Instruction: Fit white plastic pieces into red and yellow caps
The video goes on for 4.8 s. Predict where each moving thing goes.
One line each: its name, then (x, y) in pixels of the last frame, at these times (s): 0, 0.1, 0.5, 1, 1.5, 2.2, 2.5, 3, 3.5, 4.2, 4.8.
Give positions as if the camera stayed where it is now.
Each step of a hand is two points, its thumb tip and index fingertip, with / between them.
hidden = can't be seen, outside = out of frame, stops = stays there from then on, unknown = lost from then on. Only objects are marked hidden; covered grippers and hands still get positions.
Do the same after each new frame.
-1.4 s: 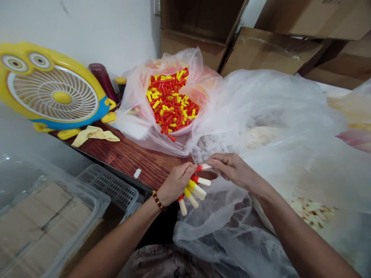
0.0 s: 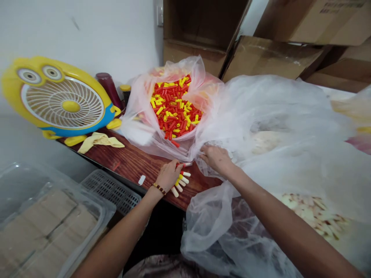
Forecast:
red and white plastic tube: (183, 164) (184, 166) hidden hidden hidden (195, 193) stops
red and white plastic tube: (184, 174) (183, 174) (180, 170) (189, 175) (192, 178) (192, 179) (192, 174) (198, 191) stops
yellow and white plastic tube: (183, 178) (182, 179) (178, 175) (188, 183) (189, 193) (187, 194) (183, 185) (189, 174) (190, 170) (198, 175) (201, 180)
yellow and white plastic tube: (181, 182) (180, 182) (180, 179) (189, 185) (186, 197) (182, 199) (176, 190) (188, 176) (190, 174) (195, 186) (196, 191)
yellow and white plastic tube: (178, 186) (177, 186) (178, 184) (186, 191) hidden hidden hidden (186, 181) (189, 178) (193, 192) (193, 198)
red and white plastic tube: (174, 191) (173, 191) (173, 191) (179, 198) (179, 207) (174, 207) (171, 199) (182, 188) (186, 185) (186, 201) (185, 206)
left hand: (183, 165)/(182, 169) (182, 164)/(181, 166) (176, 162)/(179, 166) (185, 164)/(188, 164) (187, 170)/(185, 180) (185, 174)/(183, 183) (179, 167)/(178, 167) (184, 156)/(185, 166) (184, 154)/(184, 164) (194, 166)/(191, 176) (194, 170)/(192, 179)
right hand: (202, 154)/(202, 153) (200, 153)/(201, 153) (195, 169)/(194, 168) (193, 174)/(191, 173) (197, 172)/(195, 179) (194, 176)/(197, 182) (194, 174)/(195, 179) (219, 152)/(216, 149) (200, 174)/(200, 171) (199, 169)/(196, 172) (203, 173)/(203, 177)

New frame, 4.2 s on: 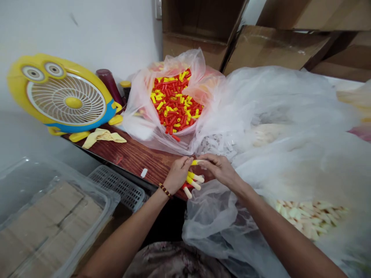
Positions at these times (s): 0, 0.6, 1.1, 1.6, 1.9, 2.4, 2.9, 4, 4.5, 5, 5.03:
yellow and white plastic tube: (197, 162) (199, 166) (197, 167) (193, 169) (193, 173) (195, 177) stops
yellow and white plastic tube: (195, 177) (196, 181) (193, 183) (184, 185) (181, 184) (189, 167) (194, 167) (201, 167) (202, 171) (193, 170) (193, 170)
yellow and white plastic tube: (194, 183) (193, 188) (190, 189) (179, 189) (177, 188) (187, 173) (189, 182) (190, 188) (189, 188) (185, 188) (186, 188)
red and white plastic tube: (187, 191) (186, 196) (182, 196) (174, 195) (172, 194) (183, 183) (182, 189) (185, 192) (184, 192) stops
left hand: (194, 158)/(191, 168) (194, 161)/(192, 171) (192, 162)/(190, 172) (189, 170)/(187, 173) (185, 168)/(184, 169) (185, 154)/(188, 157) (194, 158)/(194, 165) (197, 159)/(189, 172) (196, 161)/(192, 173) (190, 160)/(186, 173) (190, 160)/(186, 174)
right hand: (199, 161)/(196, 164) (203, 164)/(203, 169) (202, 163)/(203, 171) (231, 147)/(227, 148) (232, 146)/(234, 147) (203, 171)/(201, 171) (205, 166)/(200, 167) (207, 169)/(206, 174) (204, 166)/(211, 177) (198, 169)/(199, 177) (198, 169)/(199, 177)

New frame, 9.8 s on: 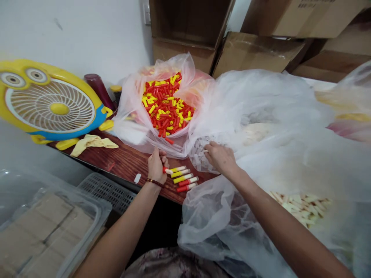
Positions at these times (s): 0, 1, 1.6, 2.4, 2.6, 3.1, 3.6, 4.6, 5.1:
red and white plastic tube: (167, 171) (184, 161) (186, 166) (187, 168) (188, 169) (185, 165) (181, 174) stops
left hand: (159, 146)/(164, 154) (174, 142)/(181, 153) (187, 151)/(184, 168) (184, 156)/(182, 172) (183, 161)/(181, 174) (178, 157)/(178, 164) (176, 166)/(178, 166) (167, 134)/(170, 132) (163, 116)/(161, 121)
right hand: (206, 152)/(204, 153) (188, 160)/(185, 162) (190, 160)/(191, 164) (194, 165)/(194, 170) (192, 167)/(197, 173) (191, 165)/(188, 168) (191, 170)/(189, 171) (176, 126)/(174, 126) (165, 123)/(164, 123)

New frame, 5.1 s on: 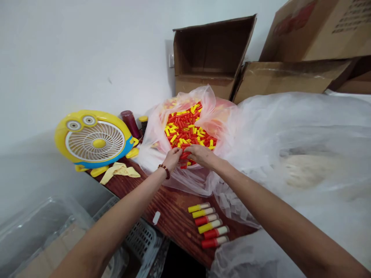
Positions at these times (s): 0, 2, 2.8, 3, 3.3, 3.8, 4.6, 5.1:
handful of red and yellow caps: hidden (174, 151) (173, 154) (170, 153) (169, 152) (169, 149) (164, 152) (175, 151)
left hand: (186, 148)/(184, 152) (175, 142)/(176, 148) (170, 142)/(172, 149) (168, 143)/(169, 150) (166, 142)/(167, 150) (163, 139)/(168, 144) (162, 141)/(164, 147) (170, 140)/(175, 144)
right hand: (188, 155)/(186, 154) (200, 146)/(201, 148) (176, 158)/(178, 161) (188, 145)/(187, 145) (186, 145)/(186, 143) (173, 154)/(173, 156) (182, 142)/(182, 142) (177, 157)/(179, 160)

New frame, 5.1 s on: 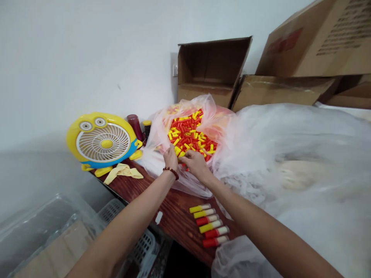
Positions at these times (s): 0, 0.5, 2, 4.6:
handful of red and yellow caps: (179, 153) (202, 162) hidden hidden
left hand: (173, 143)/(178, 147) (199, 148)/(204, 155) unknown
right hand: (180, 158)/(182, 161) (207, 172)/(207, 178) outside outside

